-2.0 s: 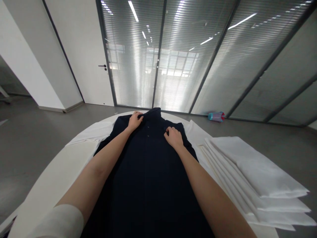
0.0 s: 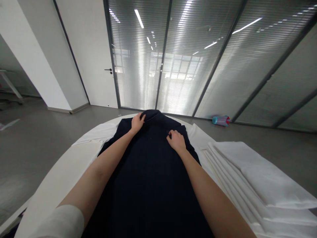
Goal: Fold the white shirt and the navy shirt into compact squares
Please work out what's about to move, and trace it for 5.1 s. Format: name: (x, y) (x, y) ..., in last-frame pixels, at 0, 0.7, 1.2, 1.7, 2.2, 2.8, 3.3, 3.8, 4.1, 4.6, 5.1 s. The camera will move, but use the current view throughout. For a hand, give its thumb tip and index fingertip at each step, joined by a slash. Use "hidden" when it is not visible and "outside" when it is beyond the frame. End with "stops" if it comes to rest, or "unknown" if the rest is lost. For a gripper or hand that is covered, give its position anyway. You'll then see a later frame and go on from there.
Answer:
navy shirt: (150, 177) (148, 178) (148, 179) (148, 181) (148, 182) (148, 180) (148, 180) (148, 179) (148, 179) (148, 179) (147, 183)
left hand: (145, 116)/(145, 116) (146, 119)/(149, 118) (144, 122)/(144, 117) (147, 125)/(149, 124) (148, 125)/(149, 124) (148, 125)/(148, 126) (148, 126)/(149, 126) (148, 126)/(148, 124) (148, 126)/(148, 123) (148, 126)/(150, 122) (149, 127)/(150, 126)
right hand: (169, 136)/(169, 135) (160, 122)/(162, 118) (156, 127)/(159, 125) (148, 126)/(152, 122) (151, 126)/(157, 123) (151, 127)/(157, 123) (151, 127)/(155, 124) (152, 125)/(155, 126) (152, 126)/(155, 126) (153, 126)/(155, 126) (152, 128)/(152, 128)

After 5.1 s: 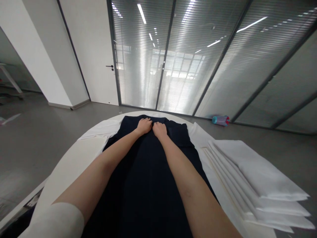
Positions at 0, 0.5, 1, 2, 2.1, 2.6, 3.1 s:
navy shirt: (149, 177) (150, 189) (149, 208) (143, 214) (144, 203) (145, 181) (144, 179)
left hand: (151, 125)/(153, 124) (137, 162)/(142, 150) outside/(117, 209) outside outside outside outside
right hand: (155, 126)/(154, 125) (161, 151)/(159, 143) (193, 225)/(185, 198) outside (204, 235)/(193, 228) (185, 132)/(188, 136) (181, 128)/(183, 131)

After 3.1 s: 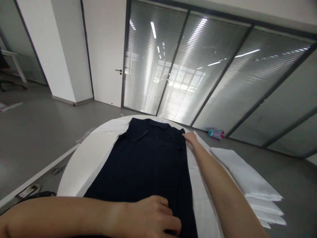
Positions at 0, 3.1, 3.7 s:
navy shirt: (149, 173) (141, 173) (143, 173)
left hand: outside (153, 232)/(157, 232) (125, 133)/(122, 136)
right hand: (182, 134)/(184, 137) (147, 128)/(147, 126) outside

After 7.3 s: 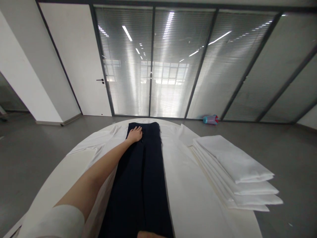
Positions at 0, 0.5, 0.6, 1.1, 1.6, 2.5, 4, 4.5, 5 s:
navy shirt: (141, 178) (140, 177) (141, 177) (140, 178) (138, 182) (137, 199) (138, 171) stops
left hand: (141, 132)/(143, 128) (141, 131)/(141, 127) (141, 131)/(141, 127) (146, 152)/(150, 146) (154, 192)/(162, 175) (131, 177)/(128, 182) (135, 220)/(150, 193) outside outside

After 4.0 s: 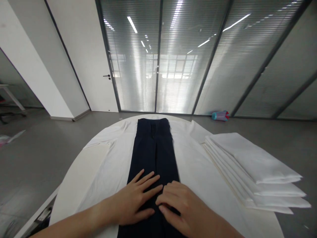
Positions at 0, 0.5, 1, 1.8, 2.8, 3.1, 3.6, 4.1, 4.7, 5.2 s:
navy shirt: (153, 167) (153, 167) (153, 167) (154, 172) (155, 174) (153, 177) (152, 200) (152, 213) (153, 227) (153, 215)
left hand: (152, 213)/(165, 188) outside outside (149, 183)/(153, 162) outside outside outside outside outside outside
right hand: (161, 208)/(156, 211) (157, 217)/(148, 218) (156, 218)/(149, 217) (166, 196)/(158, 195) (163, 200)/(156, 200) (161, 198)/(154, 197) (169, 230)/(159, 231) outside outside outside

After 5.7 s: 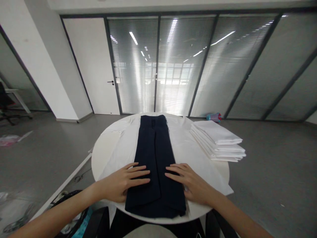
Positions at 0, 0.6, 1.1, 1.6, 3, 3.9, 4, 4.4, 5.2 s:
navy shirt: (155, 159) (154, 159) (155, 158) (154, 143) stops
left hand: (130, 192)/(152, 182) (135, 211)/(157, 191) (129, 192)/(146, 181) unknown
right hand: (181, 187)/(165, 176) (180, 196)/(160, 184) (179, 182)/(166, 179) (172, 159)/(178, 167) (165, 150)/(166, 147) (157, 158)/(160, 146) (158, 158)/(161, 146) (165, 160)/(165, 149) (165, 146)/(166, 145)

